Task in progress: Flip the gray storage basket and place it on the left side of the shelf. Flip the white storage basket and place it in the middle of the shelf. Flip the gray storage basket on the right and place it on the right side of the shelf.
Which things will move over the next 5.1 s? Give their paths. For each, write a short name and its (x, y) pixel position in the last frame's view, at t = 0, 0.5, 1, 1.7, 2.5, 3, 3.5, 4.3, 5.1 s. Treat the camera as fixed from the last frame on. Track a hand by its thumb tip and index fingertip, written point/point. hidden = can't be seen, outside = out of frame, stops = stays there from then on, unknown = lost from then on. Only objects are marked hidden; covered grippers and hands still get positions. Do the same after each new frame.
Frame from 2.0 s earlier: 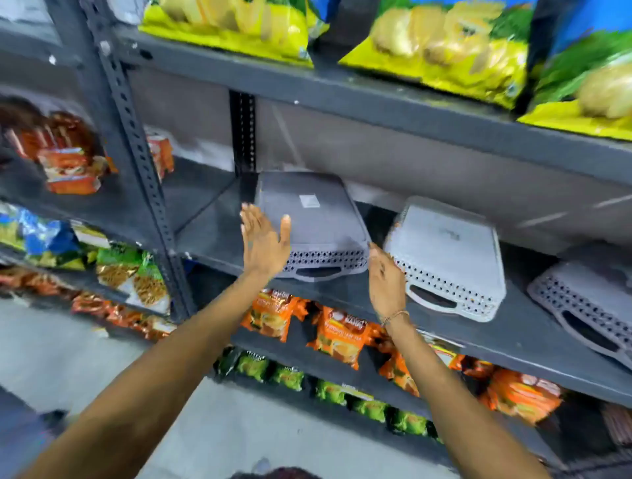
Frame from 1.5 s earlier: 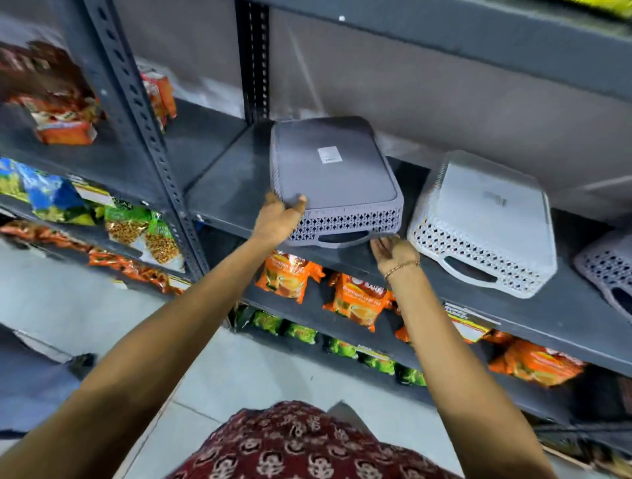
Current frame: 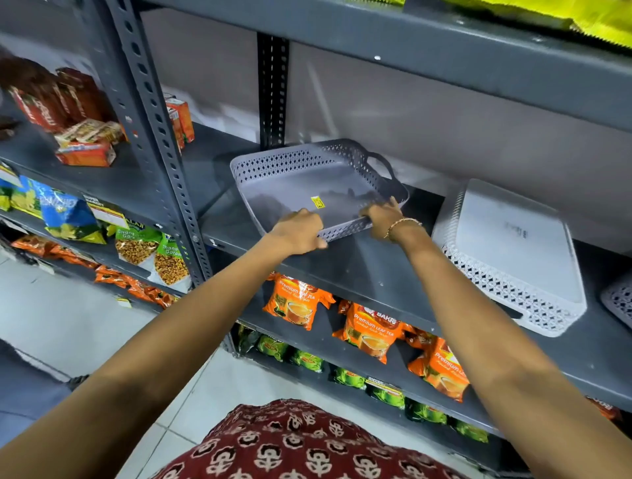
gray plastic basket: (316, 190) (329, 199) (328, 197) (292, 190) stops
white plastic basket: (511, 255) (511, 255) (511, 255) (511, 255) (529, 232) (511, 245) (497, 249) (497, 256) (496, 258)
left hand: (331, 243)/(309, 242) (278, 229)/(276, 230) (276, 228)/(288, 220) (482, 276)/(487, 231) (524, 305)/(509, 241) (475, 256)/(473, 274) (549, 302)/(512, 276) (454, 293)/(450, 294) outside
right hand: (374, 228)/(360, 220) (336, 244)/(337, 239) (326, 245)/(332, 241) (599, 306)/(587, 291) outside (627, 280)/(626, 275) (579, 301)/(559, 287) (525, 315)/(520, 310) outside

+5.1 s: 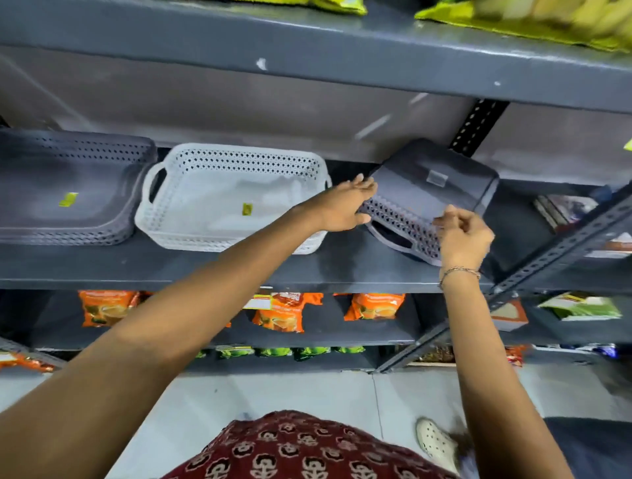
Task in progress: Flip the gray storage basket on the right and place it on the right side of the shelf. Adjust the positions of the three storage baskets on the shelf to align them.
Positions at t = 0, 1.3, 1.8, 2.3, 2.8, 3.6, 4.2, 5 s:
gray plastic basket: (430, 198) (428, 188) (417, 197) (425, 199) (423, 210) (419, 211) (418, 209) (425, 216)
left hand: (370, 220)/(376, 180) (399, 203)/(389, 216) (426, 201)/(400, 187) (409, 243)/(403, 247) (385, 245)/(386, 226) (293, 246)/(300, 237) (292, 243)/(300, 237) (293, 251)/(300, 240)
right hand: (455, 217)/(446, 221) (501, 227)/(490, 224) (466, 237)/(445, 218) (445, 245)/(436, 238) (418, 258)/(416, 245) (384, 252)/(379, 242) (383, 252)/(376, 239) (387, 259)/(380, 244)

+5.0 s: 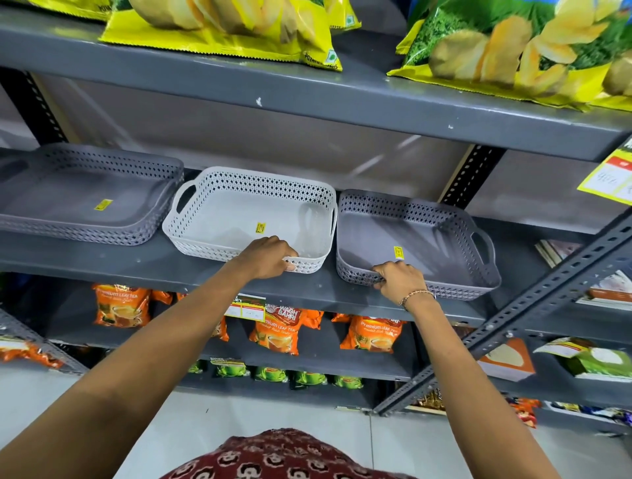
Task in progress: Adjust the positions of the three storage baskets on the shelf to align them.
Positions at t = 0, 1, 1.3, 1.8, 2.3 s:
gray plastic basket: (87, 195) (121, 194) (131, 196) (143, 204) (149, 202)
white plastic basket: (253, 218) (231, 218) stops
gray plastic basket: (415, 245) (393, 244) stops
left hand: (288, 266)/(297, 257) (134, 231)/(128, 211) (117, 245)/(111, 242) (129, 246)/(130, 245) (132, 246)/(132, 244)
right hand: (377, 283)/(372, 269) (174, 242)/(188, 234) (198, 249)/(194, 234) (201, 246)/(197, 233) (200, 246)/(199, 233)

